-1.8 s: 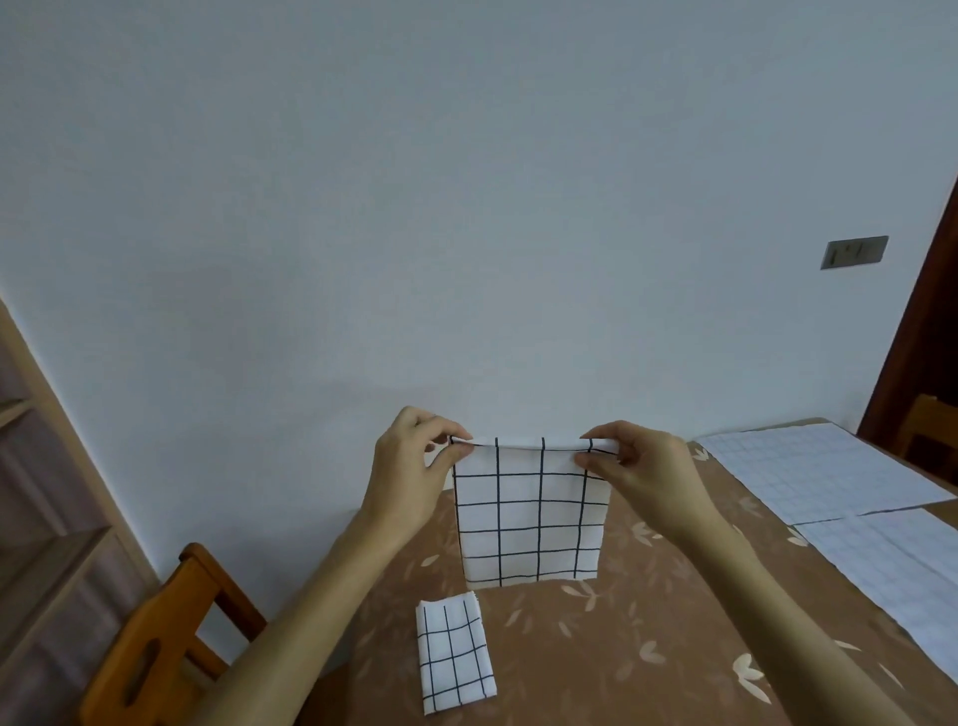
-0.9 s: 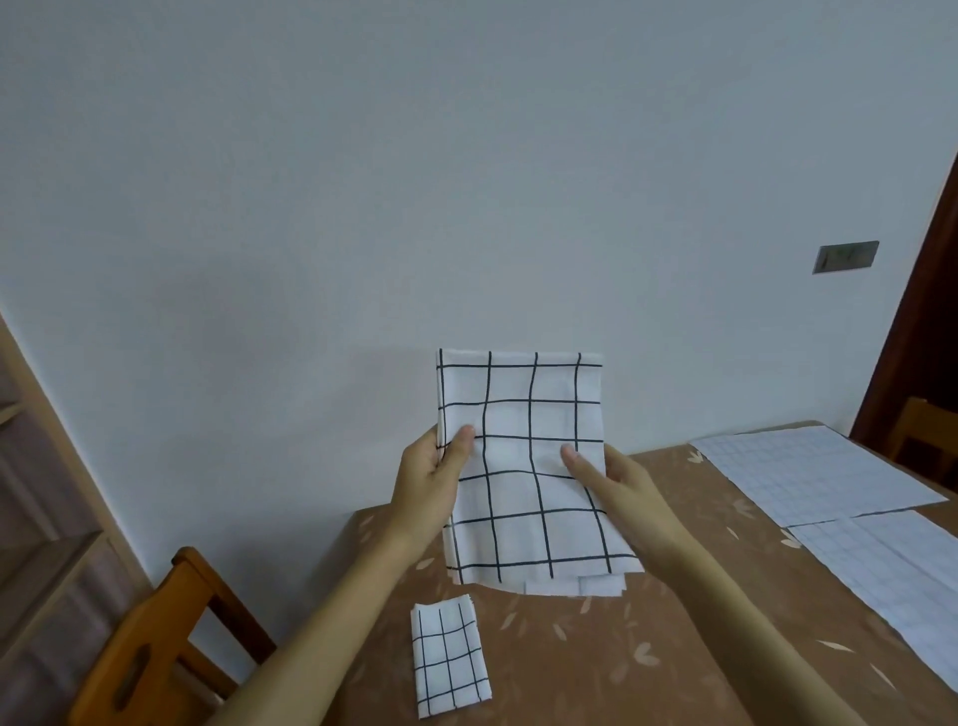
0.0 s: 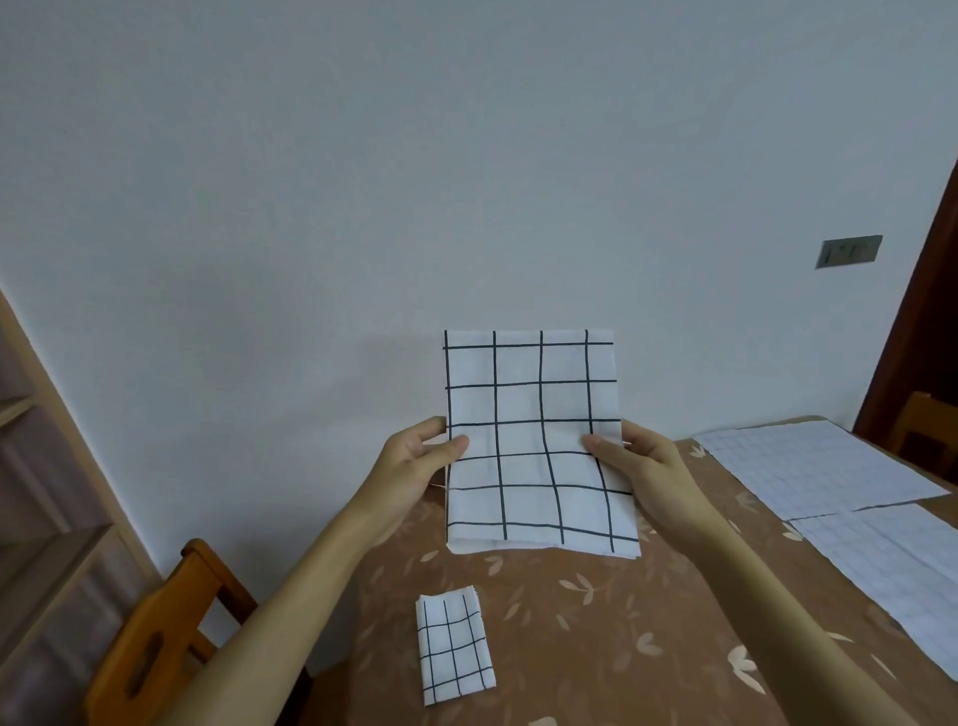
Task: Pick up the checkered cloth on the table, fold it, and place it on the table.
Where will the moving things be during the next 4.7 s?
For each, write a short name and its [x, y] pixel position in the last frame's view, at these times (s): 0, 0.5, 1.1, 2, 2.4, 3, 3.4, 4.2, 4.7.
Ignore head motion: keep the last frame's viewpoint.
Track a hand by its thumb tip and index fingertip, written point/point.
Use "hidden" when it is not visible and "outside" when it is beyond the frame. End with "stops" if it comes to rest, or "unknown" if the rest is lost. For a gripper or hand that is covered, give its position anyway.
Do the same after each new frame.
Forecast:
white checkered cloth: [536, 442] [535, 496] [544, 521] [560, 552] [582, 558] [623, 688] outside outside outside
left hand: [466, 440]/[474, 425] [455, 439]/[469, 457] [539, 526]/[532, 522] [559, 541]/[533, 577] [567, 607]/[553, 590] [569, 649]/[565, 651] outside outside outside
right hand: [590, 438]/[571, 432] [621, 443]/[585, 466] [569, 490]/[568, 434] [592, 501]/[568, 528] [618, 516]/[602, 531] [671, 619]/[670, 609] [749, 711]/outside outside outside

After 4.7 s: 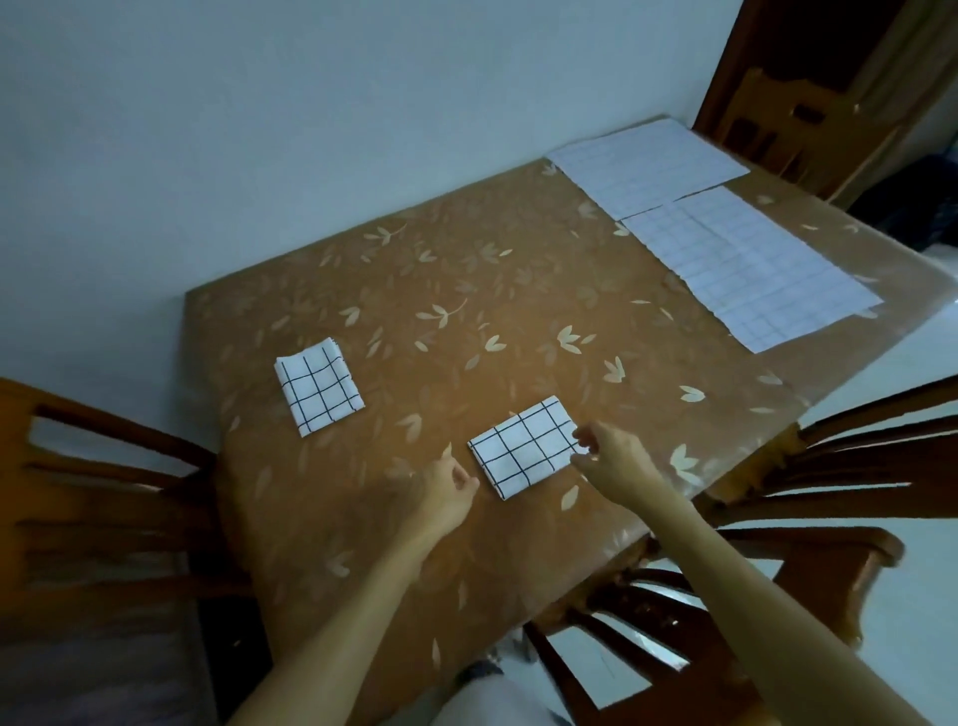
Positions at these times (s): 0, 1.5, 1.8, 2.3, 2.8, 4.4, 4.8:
white checkered cloth: [745, 265] [745, 265] [745, 265] [745, 265] [745, 265] [856, 151] [875, 150]
left hand: [477, 474]/[469, 486] outside outside [871, 317]/[881, 318] [786, 322]/[764, 323] outside outside
right hand: [576, 453]/[579, 434] outside outside outside/[955, 289] [895, 290]/[878, 282] outside outside

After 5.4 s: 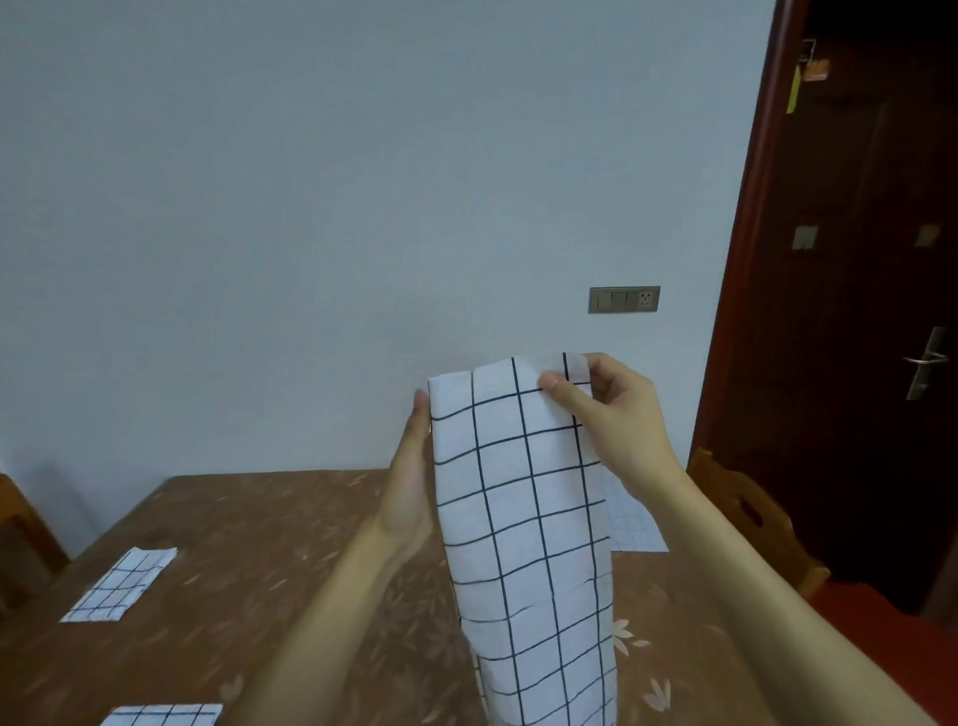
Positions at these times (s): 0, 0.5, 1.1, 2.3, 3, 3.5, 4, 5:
white checkered cloth: [527, 539] [517, 494] [526, 500] [482, 540] [504, 569] [514, 562] [492, 563] [521, 540]
left hand: [432, 399]/[499, 410] [481, 439]/[473, 417] [479, 478]/[453, 421] [450, 448]/[440, 461] [457, 440]/[429, 488] [476, 473]/[465, 459] [429, 430]/[403, 483] [436, 443]/[432, 486]
right hand: [549, 379]/[551, 369] [550, 413]/[552, 402] [565, 436]/[589, 402] [554, 497]/[558, 468] [552, 474]/[551, 453] [524, 482]/[533, 478] [533, 529]/[528, 492] [556, 468]/[582, 515]

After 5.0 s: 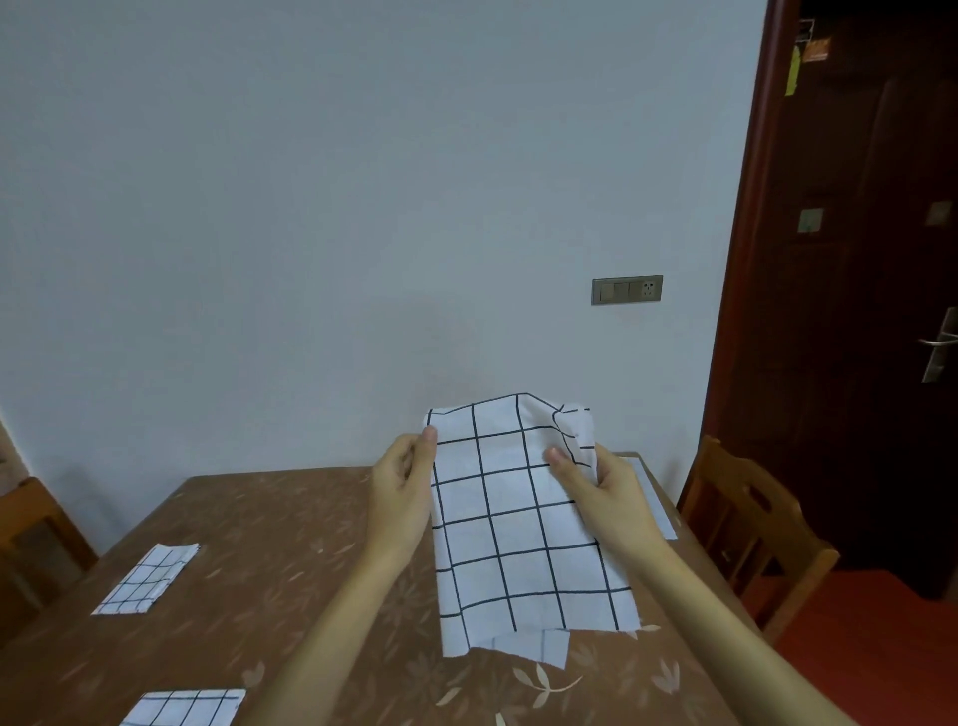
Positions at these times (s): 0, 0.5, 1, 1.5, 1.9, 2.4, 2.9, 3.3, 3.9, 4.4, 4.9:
white checkered cloth: [524, 524] [492, 524] [494, 520] [488, 545] [506, 539] [503, 544] [498, 543] [488, 546] [499, 552] [504, 530] [502, 497]
left hand: [436, 429]/[434, 470] [457, 418]/[453, 455] [457, 427]/[468, 436] [464, 430]/[425, 485] [460, 434]/[417, 485] [447, 435]/[444, 474] [431, 425]/[450, 445] [462, 439]/[465, 475] [456, 442]/[455, 454] [481, 466]/[455, 431] [462, 449]/[455, 430]
right hand: [552, 450]/[575, 492] [542, 465]/[550, 452] [571, 443]/[569, 444] [544, 472]/[546, 435] [559, 433]/[554, 415] [542, 481]/[539, 440] [555, 453]/[554, 423] [520, 464]/[518, 465] [515, 475]/[533, 476] [528, 453]/[542, 461] [528, 496]/[523, 482]

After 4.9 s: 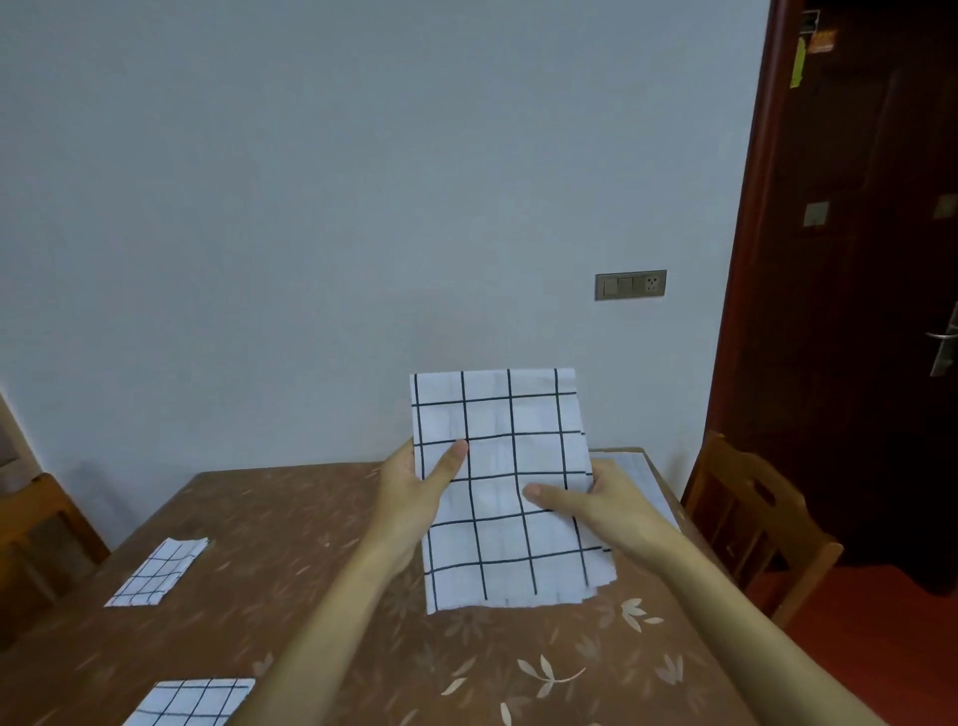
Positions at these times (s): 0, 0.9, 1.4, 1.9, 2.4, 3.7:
white checkered cloth: [504, 488] [516, 520] [509, 510] [498, 492] [490, 549] [521, 723]
left hand: [464, 441]/[458, 422] [423, 474]/[452, 491] [493, 507]/[492, 492] [487, 489]/[478, 475] [471, 526]/[478, 531] outside
right hand: [530, 487]/[525, 473] [568, 450]/[554, 462] [537, 448]/[543, 422] [518, 496]/[506, 490] [519, 532]/[506, 539] [586, 716]/[574, 707]

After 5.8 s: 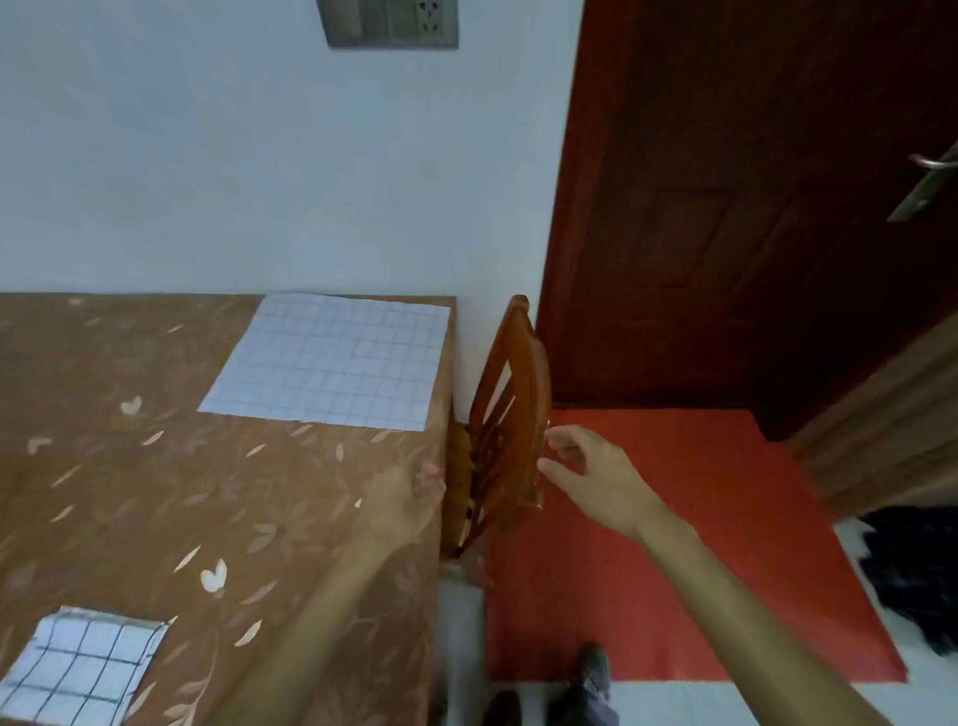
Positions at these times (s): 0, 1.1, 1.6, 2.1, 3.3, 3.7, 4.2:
white checkered cloth: [338, 359] [338, 359] [345, 355] [373, 369] [423, 261] [376, 251] [384, 240]
left hand: [439, 478]/[441, 478] [425, 395]/[417, 384] [410, 379]/[415, 386] [382, 345]/[386, 331] [377, 104]/[375, 109] [266, 125]/[255, 108] [201, 197]/[206, 130]
right hand: [542, 462]/[545, 434] [464, 383]/[451, 373] [417, 364]/[426, 381] [432, 321]/[413, 313] [513, 205]/[494, 201] [495, 167]/[490, 151] [493, 43]/[476, 9]

